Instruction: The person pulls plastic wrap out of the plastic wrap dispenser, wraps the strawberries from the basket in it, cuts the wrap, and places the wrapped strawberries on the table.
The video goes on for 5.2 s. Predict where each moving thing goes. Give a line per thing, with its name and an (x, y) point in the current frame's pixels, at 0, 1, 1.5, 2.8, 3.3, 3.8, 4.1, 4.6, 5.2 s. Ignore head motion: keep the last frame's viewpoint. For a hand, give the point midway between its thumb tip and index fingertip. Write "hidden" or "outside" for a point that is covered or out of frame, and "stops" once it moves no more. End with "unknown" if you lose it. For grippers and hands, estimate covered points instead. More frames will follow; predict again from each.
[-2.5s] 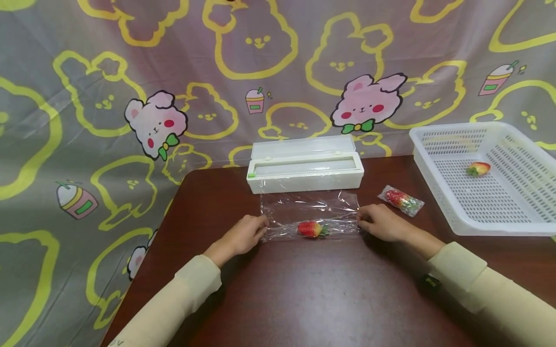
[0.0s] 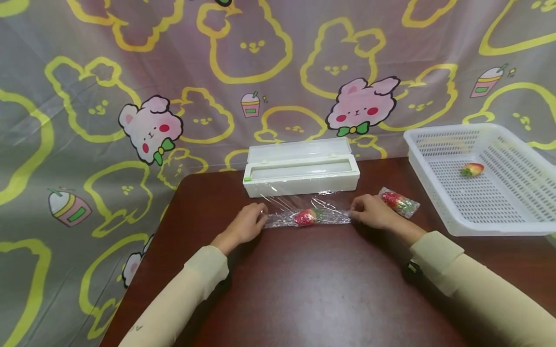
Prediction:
clear plastic wrap sheet: (307, 211) (308, 211) (307, 208) (274, 214) (281, 214) (298, 208) (306, 208) stops
left hand: (267, 214) (277, 224) (281, 219) (262, 194) (264, 196) (269, 193) (268, 193) (266, 207) (265, 219)
right hand: (351, 214) (341, 216) (333, 219) (245, 190) (255, 191) (305, 184) (353, 180) (354, 182) (351, 216)

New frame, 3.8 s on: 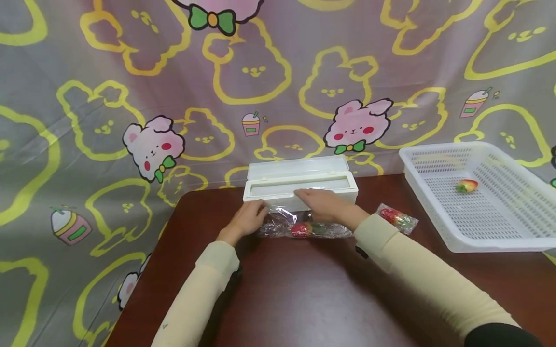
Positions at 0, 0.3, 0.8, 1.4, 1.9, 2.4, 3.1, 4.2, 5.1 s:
red strawberry: (301, 229) (301, 229) (301, 229) (302, 227) (306, 239) (309, 256) (310, 254) (310, 250) (309, 234)
clear plastic wrap sheet: (297, 223) (305, 223) (307, 223) (304, 223) (309, 230) (311, 242) (313, 247) (313, 245) (313, 234)
left hand: (268, 207) (268, 208) (266, 222) (265, 234) (264, 249) (266, 263) (268, 252) (274, 262) (273, 236)
right hand: (304, 199) (351, 195) (352, 196) (351, 230) (358, 243) (365, 259) (366, 251) (357, 255) (355, 231)

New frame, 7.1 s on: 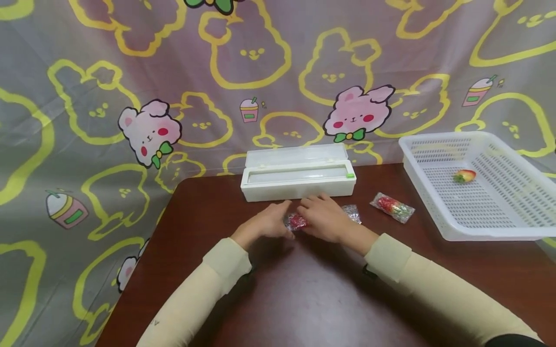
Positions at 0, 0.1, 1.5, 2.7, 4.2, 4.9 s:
red strawberry: (298, 222) (298, 222) (303, 215) (297, 217) (304, 226) (310, 233)
clear plastic wrap sheet: (294, 221) (294, 221) (297, 212) (305, 218) (304, 226) (310, 233)
left hand: (294, 221) (295, 220) (305, 216) (302, 217) (309, 226) (311, 236)
right hand: (302, 223) (301, 223) (302, 220) (315, 219) (308, 231) (311, 237)

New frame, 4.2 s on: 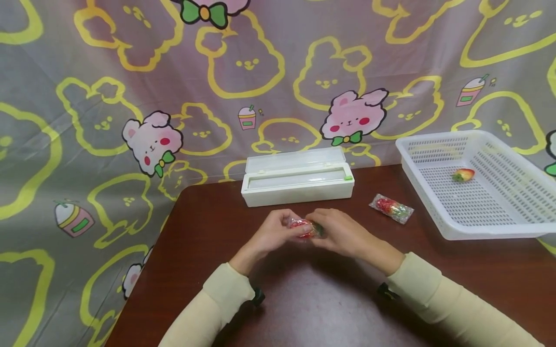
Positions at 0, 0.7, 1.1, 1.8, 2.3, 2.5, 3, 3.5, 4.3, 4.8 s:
red strawberry: (302, 227) (308, 235) (309, 236) (375, 219) (378, 216) hidden hidden hidden hidden (384, 219)
clear plastic wrap sheet: (302, 227) (308, 235) (309, 236) (372, 219) (375, 218) hidden hidden hidden hidden (385, 220)
left hand: (307, 228) (309, 238) (311, 239) (282, 221) (267, 210) (267, 198) (268, 190) (262, 188) (253, 180) (248, 172)
right hand: (306, 233) (310, 239) (311, 241) (383, 225) (382, 216) (356, 200) (328, 185) (335, 177) (338, 171) (337, 162)

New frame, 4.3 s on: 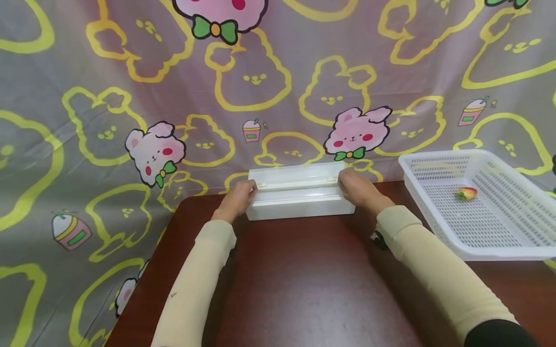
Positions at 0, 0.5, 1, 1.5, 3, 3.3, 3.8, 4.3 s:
clear plastic wrap sheet: (297, 187) (297, 187) (295, 180) (298, 187) (306, 258) stops
left hand: (255, 192) (251, 184) (238, 174) (225, 189) (254, 324) (252, 332) (249, 341) (297, 279)
right hand: (342, 185) (342, 176) (350, 169) (365, 182) (365, 319) (368, 328) (377, 340) (334, 282)

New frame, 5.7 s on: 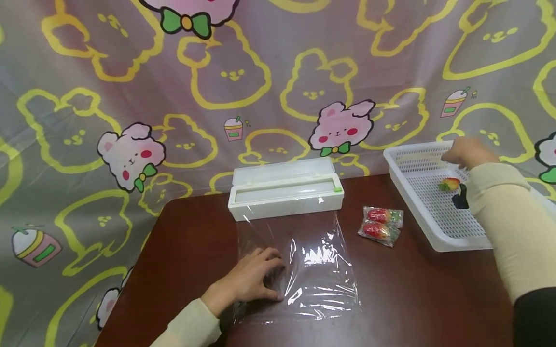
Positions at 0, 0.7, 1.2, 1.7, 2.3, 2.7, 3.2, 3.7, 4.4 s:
red and yellow strawberry: (450, 184) (414, 175) (390, 169) (301, 256) (292, 270) (290, 274) stops
clear plastic wrap sheet: (297, 263) (295, 263) (291, 259) (291, 259) (291, 259) (291, 259) (289, 258) (289, 254) (291, 250)
left hand: (284, 282) (284, 282) (288, 266) (300, 262) (289, 275) (287, 278) (240, 309) (234, 303) (237, 277)

